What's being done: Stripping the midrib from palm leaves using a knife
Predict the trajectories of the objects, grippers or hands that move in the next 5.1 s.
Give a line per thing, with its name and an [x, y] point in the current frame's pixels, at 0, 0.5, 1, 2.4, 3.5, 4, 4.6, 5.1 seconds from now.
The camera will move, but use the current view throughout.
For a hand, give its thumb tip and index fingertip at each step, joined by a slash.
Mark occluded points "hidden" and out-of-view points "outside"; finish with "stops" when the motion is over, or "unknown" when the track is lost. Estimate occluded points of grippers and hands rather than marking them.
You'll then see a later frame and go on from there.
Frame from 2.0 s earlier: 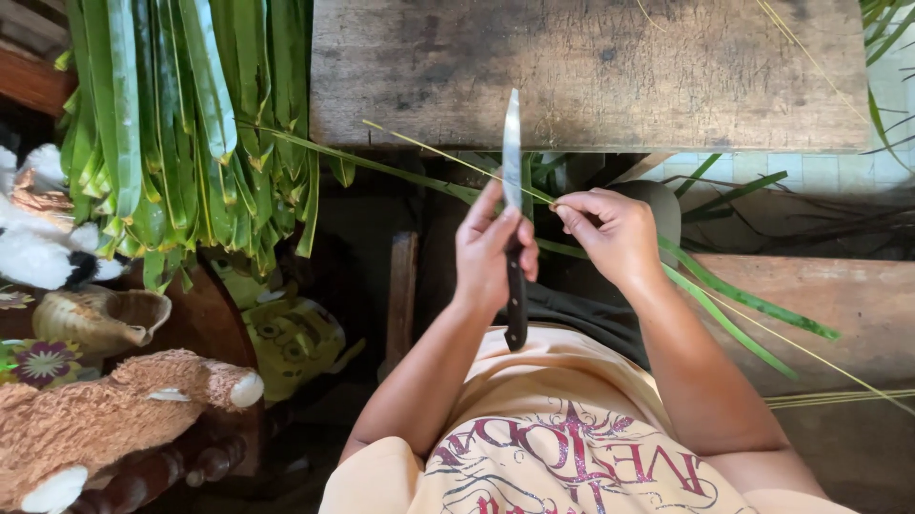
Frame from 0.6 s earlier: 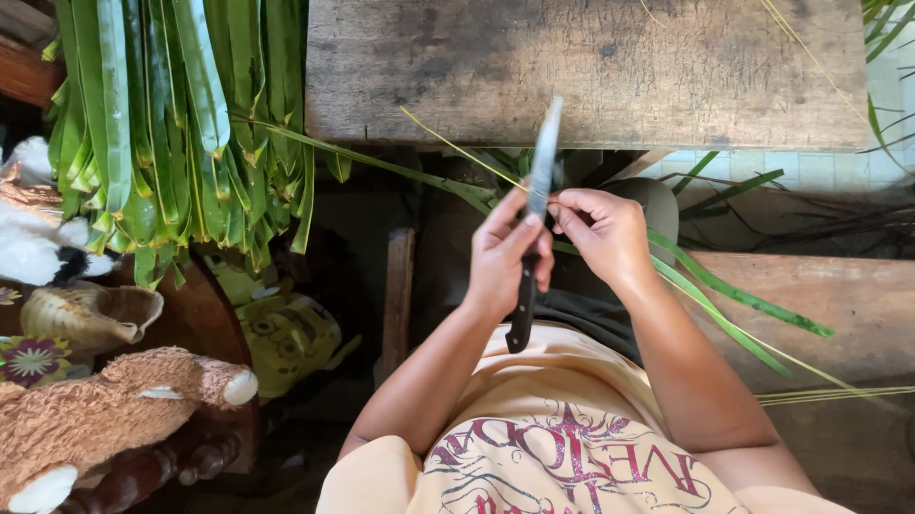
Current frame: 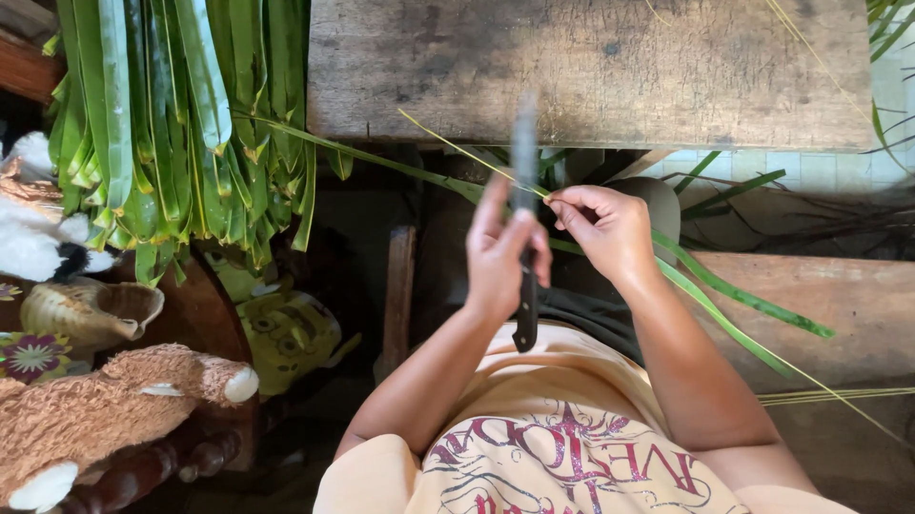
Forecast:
black-handled knife: [525, 217] [480, 192] [535, 218] [530, 217] [509, 207] [498, 213] [538, 226] [554, 234]
thin yellow-green palm midrib: [643, 257] [583, 212] [611, 225] [609, 226] [618, 232] [613, 229] [572, 206] [576, 207]
left hand: [528, 215]/[507, 168] [482, 190]/[467, 155] [538, 211]/[529, 169] [531, 213]/[524, 170] [511, 205]/[504, 171] [501, 204]/[480, 165] [539, 220]/[531, 176] [558, 229]/[549, 180]
right hand: [556, 203]/[547, 200] [573, 210]/[567, 206] [564, 199]/[558, 199] [558, 200]/[552, 203] [566, 202]/[560, 205] [567, 201]/[561, 201] [564, 207]/[559, 202] [567, 201]/[565, 206]

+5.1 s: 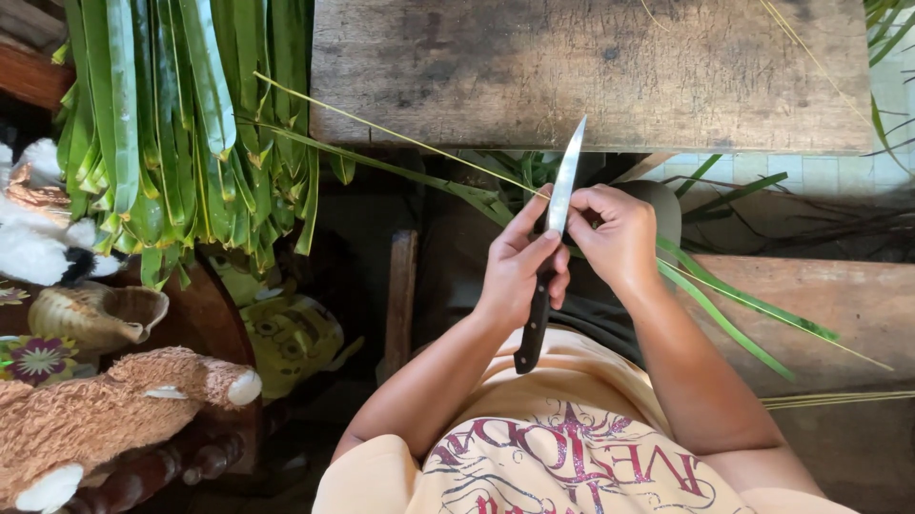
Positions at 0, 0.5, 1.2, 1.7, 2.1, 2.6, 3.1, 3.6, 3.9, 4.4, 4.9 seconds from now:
black-handled knife: [553, 238] [532, 223] [543, 229] [526, 215] [537, 230] [533, 229] [537, 232] [540, 234] [543, 236] [507, 217] [551, 240]
thin yellow-green palm midrib: [575, 211] [586, 217] [580, 215] [591, 217] [578, 218] [587, 224] [571, 218] [553, 207] [556, 209] [571, 213] [555, 204]
left hand: [557, 233]/[548, 185] [533, 219]/[526, 182] [543, 223]/[537, 182] [528, 211]/[519, 168] [540, 223]/[532, 181] [535, 221]/[532, 188] [537, 228]/[528, 185] [541, 228]/[535, 184] [543, 229]/[539, 187] [509, 209]/[498, 170] [554, 235]/[546, 186]

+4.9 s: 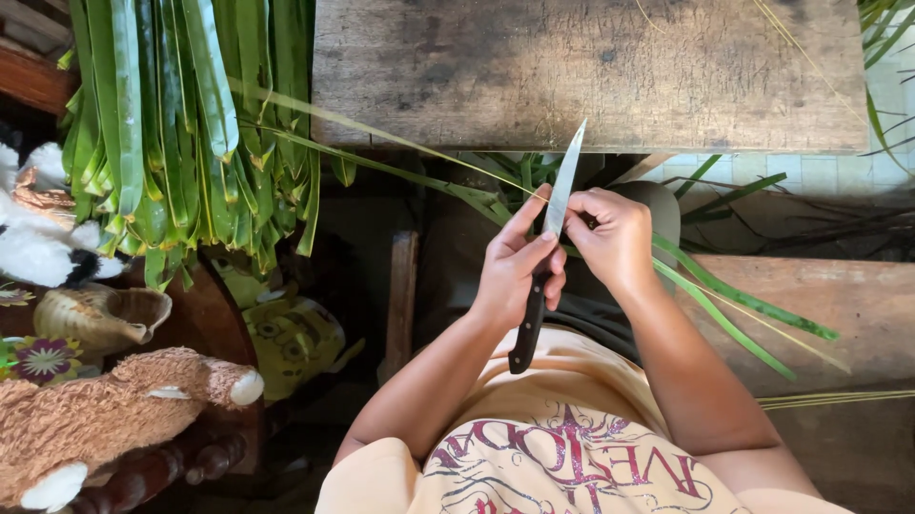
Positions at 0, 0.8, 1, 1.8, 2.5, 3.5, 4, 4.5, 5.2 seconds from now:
black-handled knife: [550, 240] [518, 218] [538, 227] [556, 228] [548, 192] [537, 220] [547, 227] [548, 230] [527, 216]
thin yellow-green palm midrib: [555, 204] [562, 213] [565, 213] [635, 56] [531, 160] [476, 128] [486, 126] stops
left hand: [553, 234]/[545, 186] [520, 212]/[513, 174] [540, 222]/[539, 190] [554, 238]/[552, 187] [552, 199]/[544, 146] [539, 223]/[539, 171] [549, 228]/[548, 174] [552, 229]/[553, 178] [526, 215]/[525, 168]
right hand: [562, 208]/[560, 215] [560, 209]/[553, 212] [560, 208]/[553, 213] [627, 96]/[616, 95] [578, 177]/[560, 201] [555, 203]/[553, 196] [561, 205]/[553, 204] stops

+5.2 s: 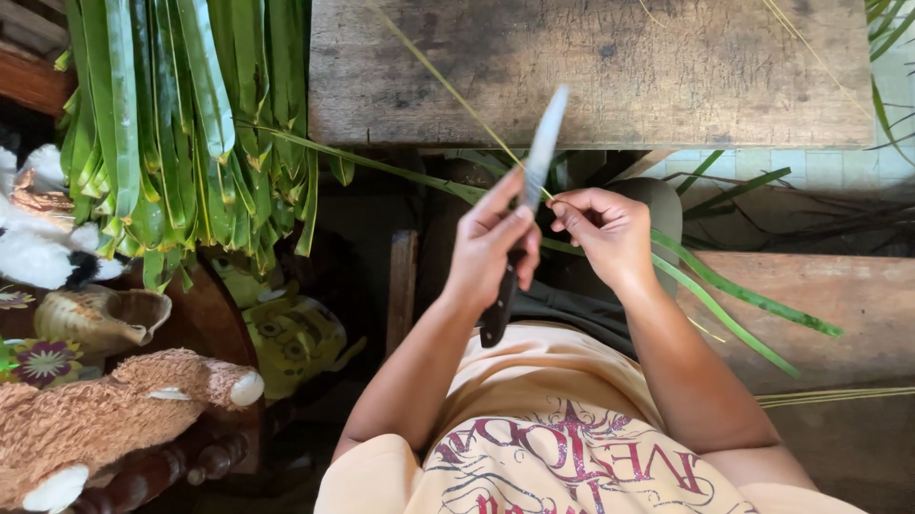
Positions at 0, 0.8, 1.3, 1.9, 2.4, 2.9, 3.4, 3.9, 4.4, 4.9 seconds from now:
black-handled knife: [526, 213] [548, 234] [519, 211] [524, 213] [498, 197] [539, 235] [538, 233] [535, 229] [512, 215] [524, 225]
thin yellow-green palm midrib: [483, 126] [487, 135] [483, 143] [484, 143] [481, 142] [489, 149] [488, 154] [490, 153] [477, 148] [482, 154]
left hand: [526, 211]/[524, 164] [551, 232]/[550, 181] [519, 206]/[514, 162] [525, 210]/[521, 165] [501, 196]/[478, 147] [542, 235]/[539, 184] [540, 229]/[535, 180] [536, 225]/[533, 180] [514, 212]/[507, 171] [527, 221]/[520, 175]

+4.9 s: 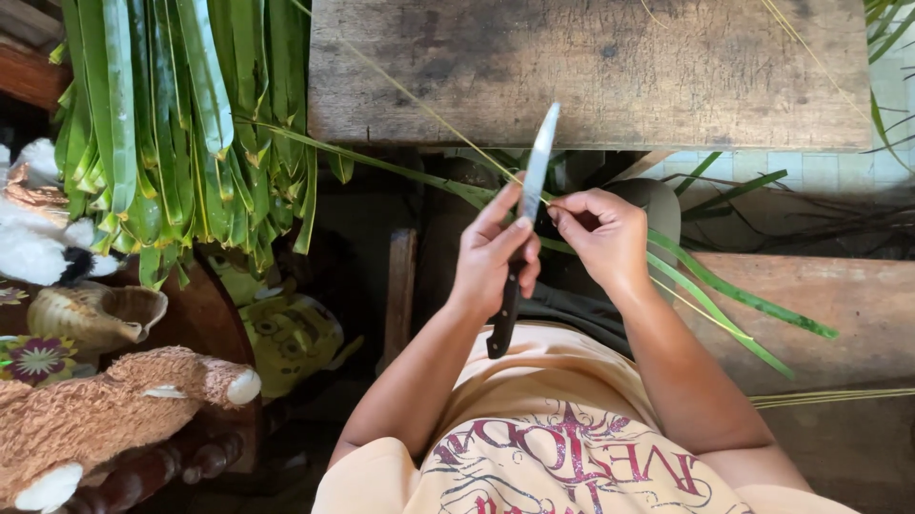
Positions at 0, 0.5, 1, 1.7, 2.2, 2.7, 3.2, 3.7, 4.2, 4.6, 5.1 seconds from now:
black-handled knife: [525, 226] [504, 212] [537, 235] [530, 224] [501, 206] [543, 231] [542, 233] [537, 230] [535, 229] [523, 218] [507, 207]
thin yellow-green palm midrib: [483, 154] [474, 149] [481, 151] [488, 153] [478, 155] [498, 149] [501, 152] [505, 163] [504, 165] [503, 163] [496, 163]
left hand: [527, 221]/[521, 175] [506, 211]/[499, 167] [541, 234]/[538, 184] [530, 223]/[525, 178] [504, 206]/[490, 164] [545, 229]/[537, 180] [544, 232]/[535, 186] [539, 228]/[532, 180] [538, 229]/[533, 181] [523, 216]/[517, 171] [509, 205]/[499, 162]

